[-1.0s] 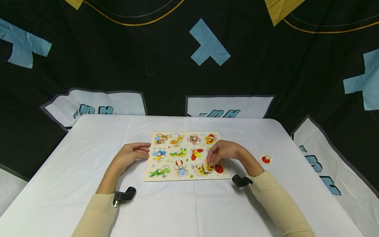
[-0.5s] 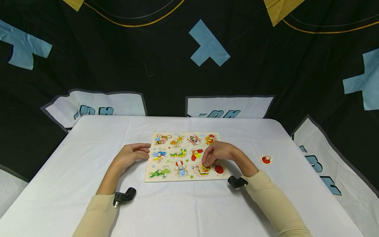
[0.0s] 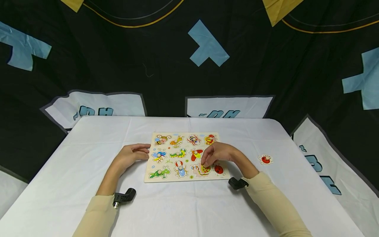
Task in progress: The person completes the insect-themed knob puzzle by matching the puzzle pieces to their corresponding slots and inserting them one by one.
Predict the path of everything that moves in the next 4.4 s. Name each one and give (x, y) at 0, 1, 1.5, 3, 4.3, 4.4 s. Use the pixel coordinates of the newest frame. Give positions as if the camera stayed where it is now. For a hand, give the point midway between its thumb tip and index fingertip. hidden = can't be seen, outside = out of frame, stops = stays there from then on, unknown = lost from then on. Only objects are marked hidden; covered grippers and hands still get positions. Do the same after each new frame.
right hand: (199, 164) (201, 166) (199, 165) (196, 168) (218, 155) (221, 154)

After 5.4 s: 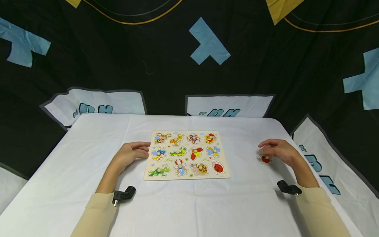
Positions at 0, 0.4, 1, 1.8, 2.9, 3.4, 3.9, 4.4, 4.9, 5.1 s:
red ladybug puzzle piece: (266, 159) (266, 159) (265, 159) (265, 158) (256, 156) (250, 156) (243, 155) (234, 157) (229, 158) (227, 160)
right hand: (254, 148) (260, 151) (260, 155) (261, 157) (252, 154) (245, 153) (237, 152) (229, 154) (224, 155) (222, 157)

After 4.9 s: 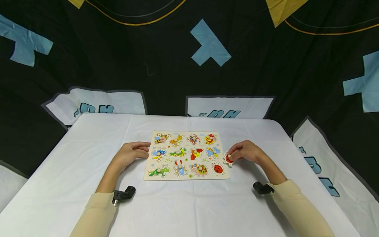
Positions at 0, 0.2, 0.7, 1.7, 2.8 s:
red ladybug puzzle piece: (229, 159) (227, 161) (220, 165) (219, 167) (218, 167)
right hand: (224, 156) (222, 158) (216, 163) (213, 165) (212, 166)

